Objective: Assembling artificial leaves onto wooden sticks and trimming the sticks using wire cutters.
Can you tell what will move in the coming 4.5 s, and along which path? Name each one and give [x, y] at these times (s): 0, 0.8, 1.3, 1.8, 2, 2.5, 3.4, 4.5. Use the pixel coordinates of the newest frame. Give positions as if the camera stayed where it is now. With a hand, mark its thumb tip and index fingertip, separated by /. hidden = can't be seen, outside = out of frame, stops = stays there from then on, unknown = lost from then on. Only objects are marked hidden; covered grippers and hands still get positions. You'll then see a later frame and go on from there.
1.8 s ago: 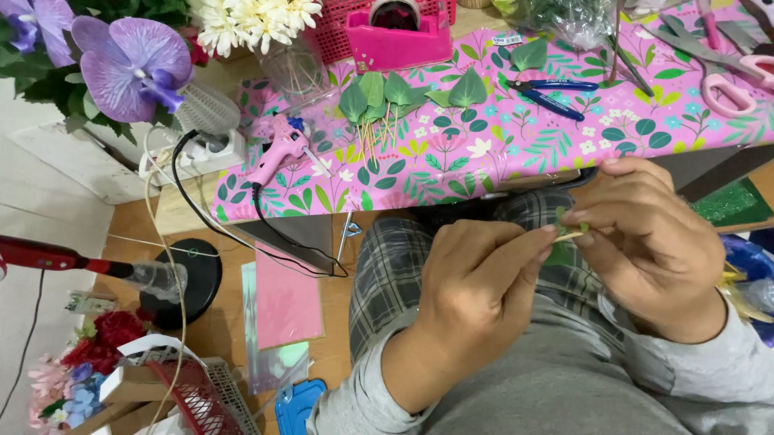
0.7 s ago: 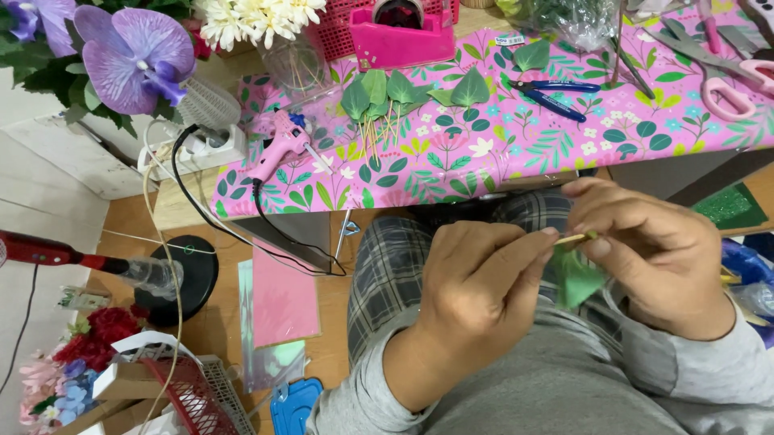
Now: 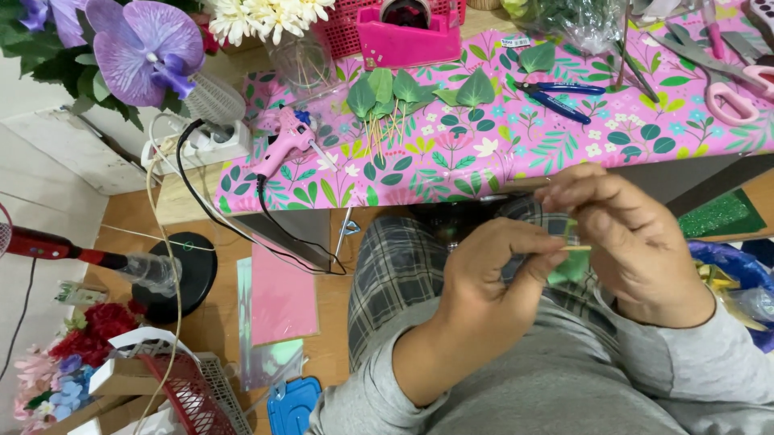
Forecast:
green artificial leaf: [571, 263] [541, 231] [520, 239] [504, 203] [496, 198] [496, 211] [513, 223] [468, 191]
short wooden stick: [571, 249] [630, 238] [596, 237] [578, 244] [577, 244] [572, 242] [557, 247] [548, 228]
left hand: [556, 260]/[554, 247] [543, 235]/[542, 193] [547, 238]/[545, 221] [555, 243]/[559, 229] [542, 233]/[557, 227] [554, 230]/[560, 226] [537, 247]/[541, 232] [517, 217]/[522, 215]
right hand: [589, 216]/[562, 209] [676, 239]/[691, 221] [599, 240]/[597, 230] [577, 250]/[586, 234] [579, 248]/[586, 230] [567, 245]/[577, 235] [566, 238]/[571, 235] [545, 233]/[563, 224]

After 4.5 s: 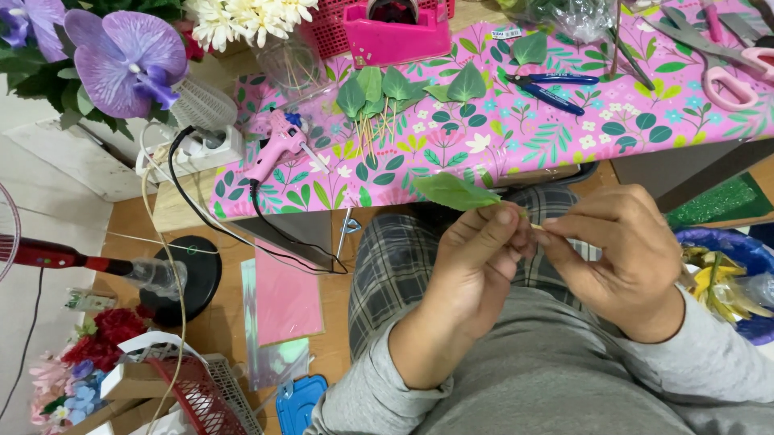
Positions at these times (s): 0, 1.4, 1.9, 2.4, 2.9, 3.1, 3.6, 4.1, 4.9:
green artificial leaf: [456, 192] [472, 215] [464, 204] [470, 204] [474, 212] [479, 219] [475, 217] [460, 221] [469, 237]
left hand: [506, 217]/[512, 215] [520, 222]/[517, 211] [508, 218]/[513, 209] [512, 218]/[517, 207] [523, 226]/[520, 214] [530, 232]/[523, 223] [524, 235]/[523, 226] [516, 229]/[508, 218] [535, 233]/[521, 230]
right hand: [537, 232]/[553, 222] [540, 224]/[554, 220] [541, 226]/[551, 219] [540, 224]/[553, 217] [547, 222]/[555, 222] [548, 233]/[556, 225] [543, 249]/[541, 246] [526, 237]/[547, 222] [550, 228]/[555, 226]

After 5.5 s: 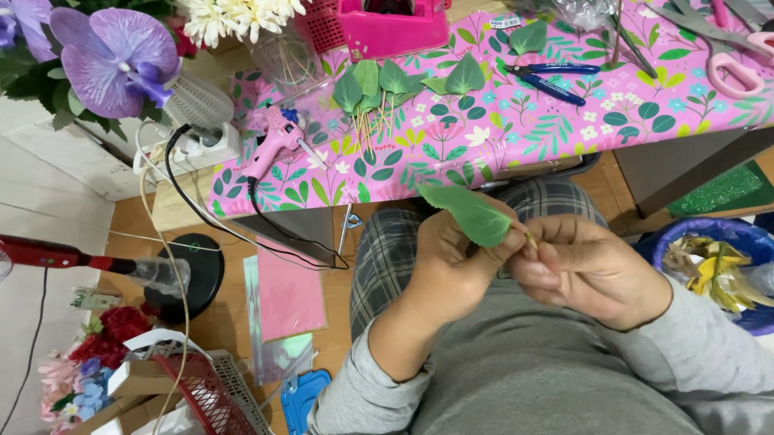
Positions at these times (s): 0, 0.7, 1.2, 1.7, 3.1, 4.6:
green artificial leaf: [469, 214] [463, 218] [469, 215] [470, 219] [541, 189] [550, 203]
short wooden stick: [535, 245] [528, 244] [541, 276] [537, 283] [544, 242] [527, 231]
left hand: [520, 236]/[517, 229] [513, 239]/[514, 237] [515, 247]/[512, 241] [518, 258]/[516, 249] [540, 256]/[538, 244] [521, 231]/[516, 226]
right hand: [545, 249]/[524, 253] [524, 258]/[538, 245] [541, 268]/[536, 274] [541, 275]/[538, 288] [574, 219]/[552, 198] [543, 229]/[557, 210]

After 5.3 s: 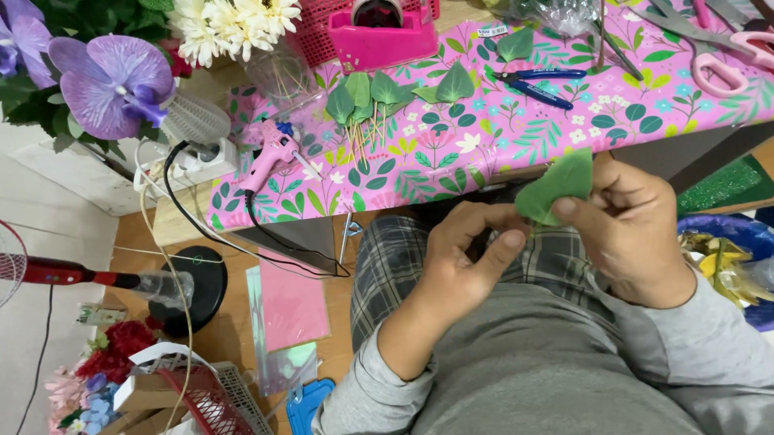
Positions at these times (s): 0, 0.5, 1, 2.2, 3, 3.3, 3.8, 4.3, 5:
green artificial leaf: [558, 188] [544, 152] [578, 164] [346, 126] [357, 126] stops
short wooden stick: [527, 225] [535, 223] [539, 227] [345, 151] [362, 149] stops
green artificial leaf: [515, 45] [515, 45] [515, 45] [515, 45] [515, 45] [515, 45] [515, 45] [504, 64] [472, 86]
green artificial leaf: [455, 85] [455, 85] [455, 85] [455, 85] [455, 85] [455, 85] [455, 85] [454, 117] [439, 135]
left hand: [521, 239]/[522, 217] [536, 239]/[532, 225] [538, 243]/[532, 235] [353, 157]/[347, 155] [386, 161]/[374, 153] [406, 160]/[399, 151] [465, 150]/[449, 132] [491, 179]/[473, 156] [477, 178]/[451, 162]
right hand: [562, 211]/[572, 198] [584, 222]/[555, 171] [550, 231]/[546, 208] [501, 207]/[493, 205] [504, 197]/[503, 195] [511, 193]/[509, 192] [519, 172]/[517, 165] [503, 101]/[511, 85] [473, 130]/[474, 120]

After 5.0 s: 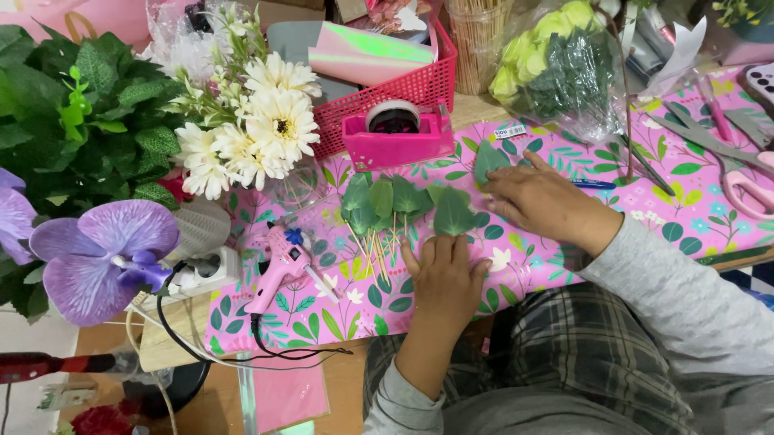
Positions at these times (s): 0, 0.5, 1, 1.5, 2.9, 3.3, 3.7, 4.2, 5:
blue-handled wire cutters: [590, 184] [590, 184] [590, 184] [590, 184] [591, 179] [585, 219] [563, 249] [563, 245] [561, 242]
green artificial leaf: [453, 213] [468, 203] stops
left hand: [492, 259]/[463, 237] [493, 258]/[478, 237] [490, 253]/[478, 239] [494, 256]/[487, 239] [526, 281]/[531, 259] [538, 275]/[542, 254] stops
right hand: [488, 206]/[487, 191] [550, 2]/outside outside unknown

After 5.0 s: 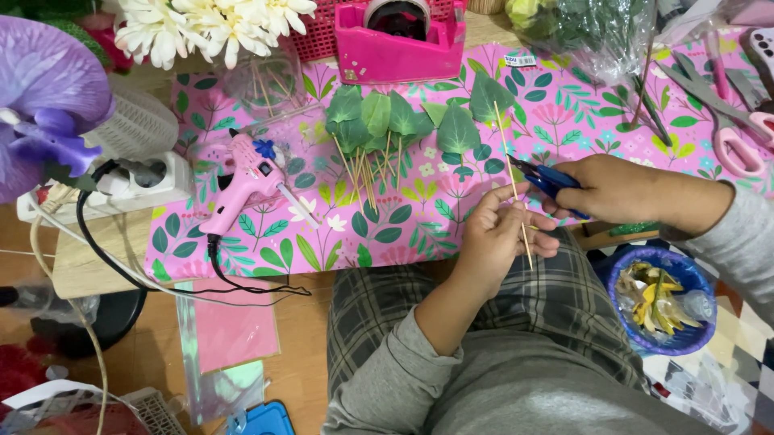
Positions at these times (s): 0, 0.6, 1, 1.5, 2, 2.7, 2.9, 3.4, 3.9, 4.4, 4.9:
blue-handled wire cutters: [545, 180] [543, 177] [548, 181] [540, 183] [537, 182] [546, 175] [569, 178] [555, 219] [557, 220] [578, 206] [591, 209]
long wooden skewer: [513, 186] [513, 186] [518, 193] [525, 215] [524, 216] [521, 213] [513, 206] [521, 202] [521, 200] [511, 176] [538, 238]
light green artificial leaf: [435, 114] [435, 114] [435, 114] [435, 114] [439, 109] [442, 98] stops
left hand: [522, 207]/[525, 186] [521, 205]/[525, 186] [526, 207]/[522, 183] [520, 198]/[505, 144] [518, 194]/[500, 148] [512, 188]/[495, 140] [509, 174]/[497, 142] [515, 169]/[509, 141] [517, 167]/[513, 142] [514, 185]/[512, 154] [561, 254]/[556, 224]
right hand: [564, 200]/[558, 207] [556, 198]/[559, 207] [537, 188]/[564, 217] [540, 195]/[567, 219] [536, 194]/[555, 206] [538, 172]/[562, 201] [570, 175]/[556, 205] [563, 229]/[550, 247] [567, 227]/[544, 242] [591, 239]/[545, 195] [590, 242]/[566, 193]

